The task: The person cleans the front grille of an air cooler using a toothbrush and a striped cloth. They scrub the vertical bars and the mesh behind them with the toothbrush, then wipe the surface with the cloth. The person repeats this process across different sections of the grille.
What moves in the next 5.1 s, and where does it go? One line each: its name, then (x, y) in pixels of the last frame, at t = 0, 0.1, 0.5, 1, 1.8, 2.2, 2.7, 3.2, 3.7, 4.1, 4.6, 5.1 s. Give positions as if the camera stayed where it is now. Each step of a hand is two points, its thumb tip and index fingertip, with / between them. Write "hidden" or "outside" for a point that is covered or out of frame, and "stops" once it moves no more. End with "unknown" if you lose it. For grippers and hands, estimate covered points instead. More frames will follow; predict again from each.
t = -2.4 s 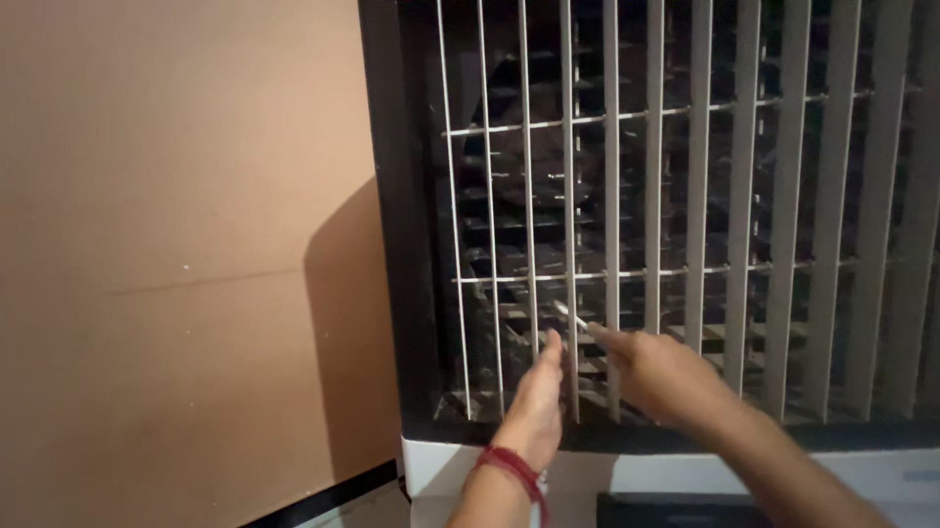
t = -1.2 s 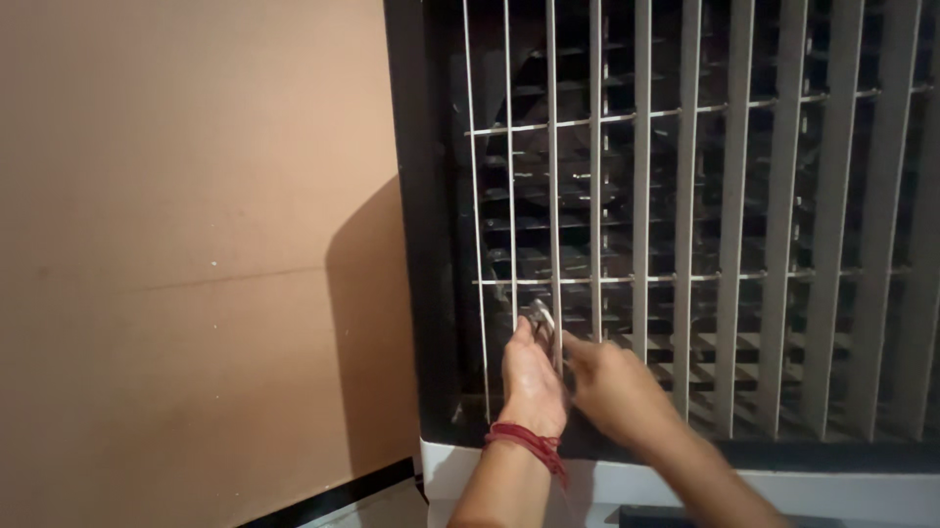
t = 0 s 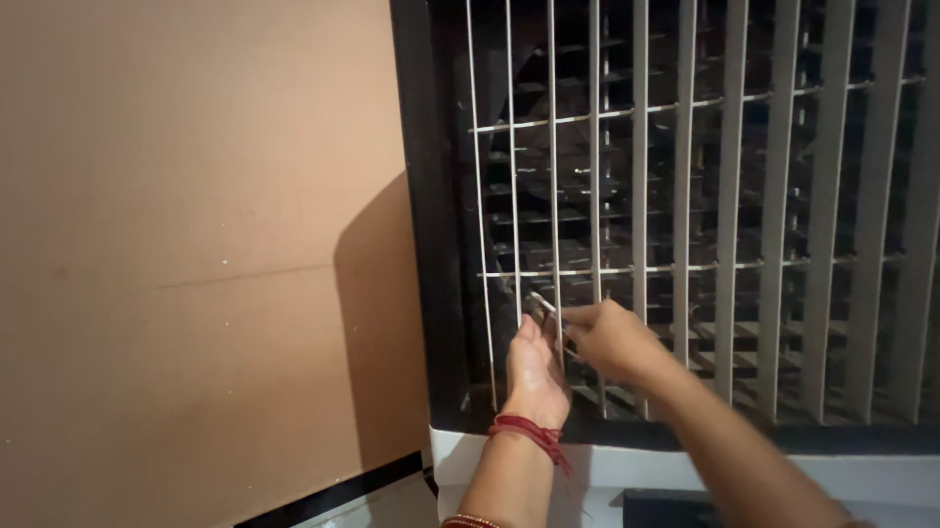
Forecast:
white and blue toothbrush: (566, 320) (566, 330) (567, 324) (568, 334) (582, 334) (579, 335) (551, 330) (549, 307) (564, 353) (562, 349) (561, 331) (552, 318)
left hand: (525, 321)/(549, 302) (525, 322)/(545, 303) (527, 319)/(558, 303) (528, 316)/(556, 304) (527, 323)/(547, 313) (550, 357)/(556, 355) (526, 336)/(515, 299) (529, 348)/(504, 304) (539, 358)/(508, 310) (555, 356)/(520, 312) (552, 358)/(524, 306) (562, 372)/(533, 311)
right hand: (574, 331)/(564, 318) (569, 334)/(555, 313) (585, 337)/(571, 322) (585, 358)/(568, 327) (595, 344)/(581, 327) (597, 366)/(582, 331) (554, 337)/(551, 316) (566, 380)/(560, 305) (604, 404)/(575, 352) (607, 405)/(575, 347) (574, 350)/(566, 325) (567, 331)/(552, 304)

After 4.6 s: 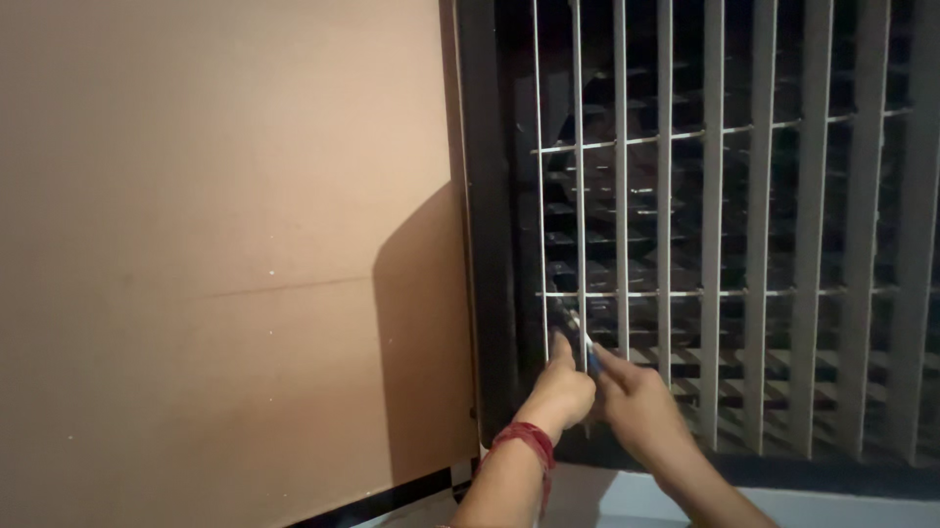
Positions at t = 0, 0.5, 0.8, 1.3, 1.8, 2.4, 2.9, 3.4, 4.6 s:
white and blue toothbrush: (590, 353) (581, 340) (607, 359) (594, 353) (588, 337) (665, 381) (617, 352) (607, 356) (635, 373)
left hand: (580, 380)/(554, 326) (590, 394)/(562, 332) (584, 390)/(543, 336) (573, 404)/(546, 340) (565, 385)/(551, 322) (589, 348)/(593, 349) (571, 330)/(598, 333) (566, 337)/(589, 332) (565, 321)/(581, 341)
right hand: (603, 373)/(595, 347) (596, 354)/(582, 325) (609, 393)/(603, 349) (606, 421)/(598, 353) (599, 381)/(601, 356) (726, 457)/(685, 389) (637, 402)/(620, 359) (612, 405)/(610, 376) (641, 379)/(628, 381)

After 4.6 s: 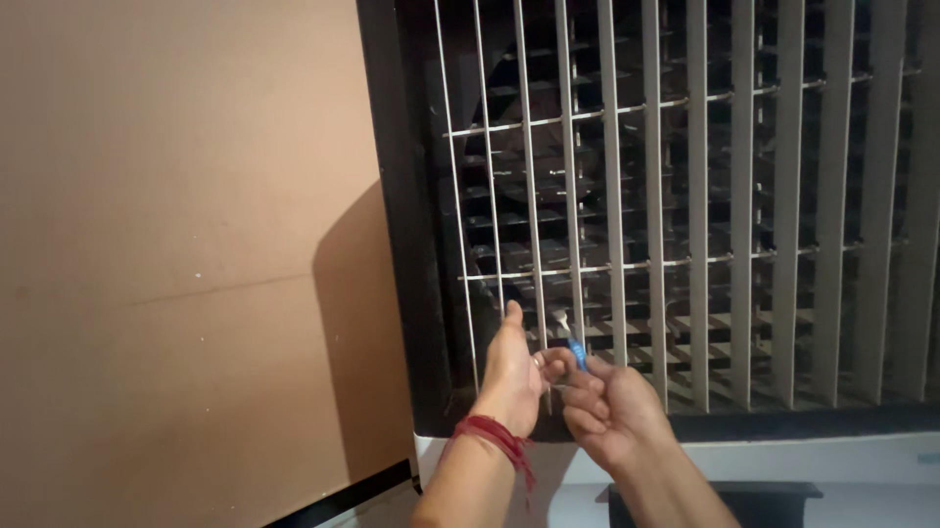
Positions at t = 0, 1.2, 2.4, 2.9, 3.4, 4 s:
white and blue toothbrush: (577, 351) (556, 352) (569, 366) (562, 371) (554, 353) (553, 360)
left hand: (508, 305)/(527, 323) (497, 293)/(520, 328) (488, 309)/(540, 341) (484, 311)/(545, 337) (482, 313)/(525, 346) (487, 320)/(522, 354)
right hand: (583, 356)/(570, 359) (566, 363)/(546, 385) (588, 414)/(581, 364) (589, 399)/(573, 371) (562, 367)/(550, 349) (580, 398)/(561, 359)

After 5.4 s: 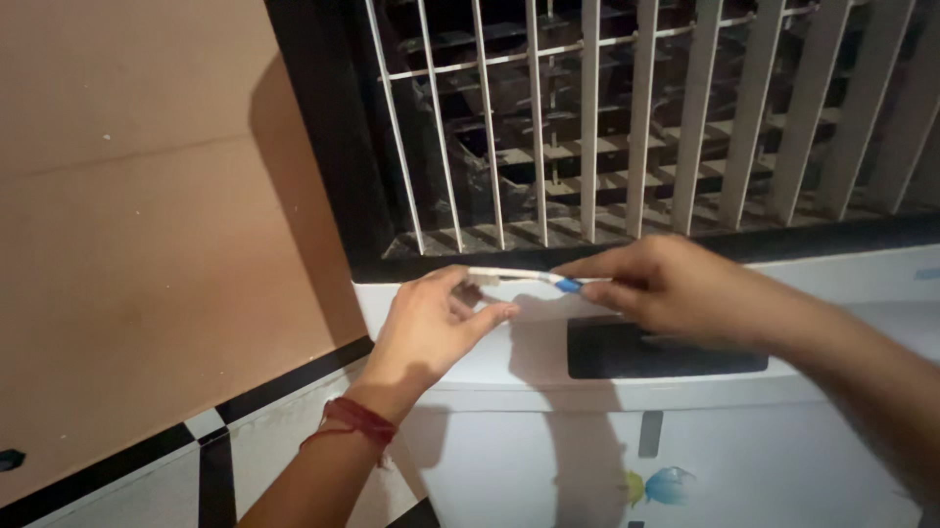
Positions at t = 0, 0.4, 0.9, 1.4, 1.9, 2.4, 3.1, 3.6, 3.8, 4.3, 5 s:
white and blue toothbrush: (564, 283) (568, 303) (576, 283) (616, 271) (622, 270) (597, 192) (527, 148) (543, 159) (540, 156) (543, 162) (561, 164)
left hand: (508, 311)/(472, 293) (478, 307)/(469, 307) (495, 282)/(473, 282) (547, 283)/(509, 287) (530, 275)/(516, 283) (463, 205)/(466, 162) (509, 236)/(507, 194) (497, 227)/(490, 171) (501, 216)/(515, 174) (509, 186)/(513, 159) (445, 113)/(526, 149)
right hand: (580, 296)/(561, 275) (578, 316)/(556, 301) (590, 291)/(572, 284) (631, 290)/(607, 262) (652, 295)/(608, 263) (656, 253)/(623, 208) (566, 212)/(538, 154) (592, 202)/(550, 154) (575, 192)/(550, 157) (593, 209)/(558, 171) (600, 219)/(567, 187)

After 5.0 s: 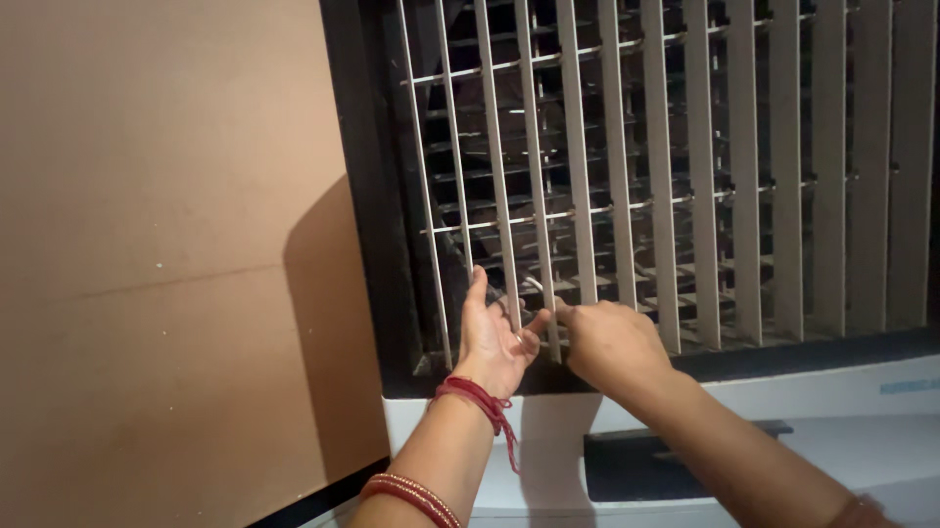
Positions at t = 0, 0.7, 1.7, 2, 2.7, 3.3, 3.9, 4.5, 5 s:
white and blue toothbrush: (555, 301) (571, 298) (583, 311) (576, 313) (573, 301) (550, 290) (551, 299) (578, 308) (578, 341)
left hand: (473, 266)/(529, 290) (477, 265)/(532, 284) (473, 263)/(523, 289) (469, 265)/(524, 292) (462, 267)/(502, 295) (467, 268)/(494, 290) (474, 262)/(522, 282) (470, 266)/(489, 296) (481, 263)/(533, 303)
right hand: (586, 339)/(560, 316) (598, 344)/(574, 300) (612, 345)/(587, 315) (601, 347)/(579, 320) (592, 316)/(569, 290) (569, 308)/(553, 288) (563, 318)/(543, 291) (613, 354)/(584, 313) (603, 367)/(586, 338)

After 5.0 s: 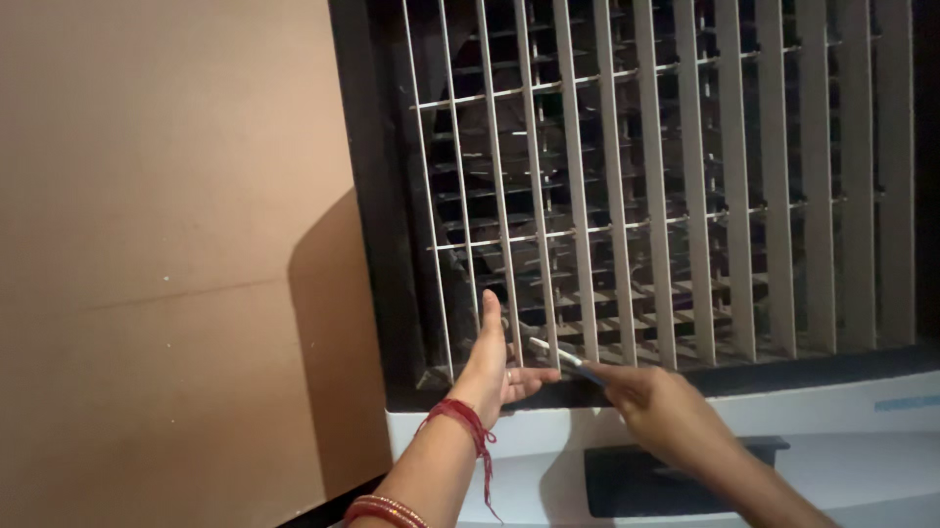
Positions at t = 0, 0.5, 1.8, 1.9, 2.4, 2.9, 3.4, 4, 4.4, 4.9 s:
white and blue toothbrush: (582, 368) (650, 317) (589, 322) (584, 315) (586, 316) (592, 324) (601, 314) (602, 310) (589, 332) (609, 310)
left hand: (486, 290)/(536, 330) (547, 328)/(549, 317) (504, 294)/(566, 297) (508, 294)/(562, 294) (507, 295)/(564, 293) (511, 299)/(564, 300) (513, 292)/(563, 299) (512, 289)/(558, 309) (517, 294)/(575, 303) (539, 283)/(584, 318)
right hand: (606, 395)/(589, 365) (696, 361)/(669, 335) (603, 346)/(590, 333) (591, 343)/(589, 330) (593, 343)/(589, 327) (614, 356)/(596, 331) (618, 350)/(609, 331) (592, 345)/(612, 342) (601, 360)/(592, 340) (616, 351)/(614, 328)

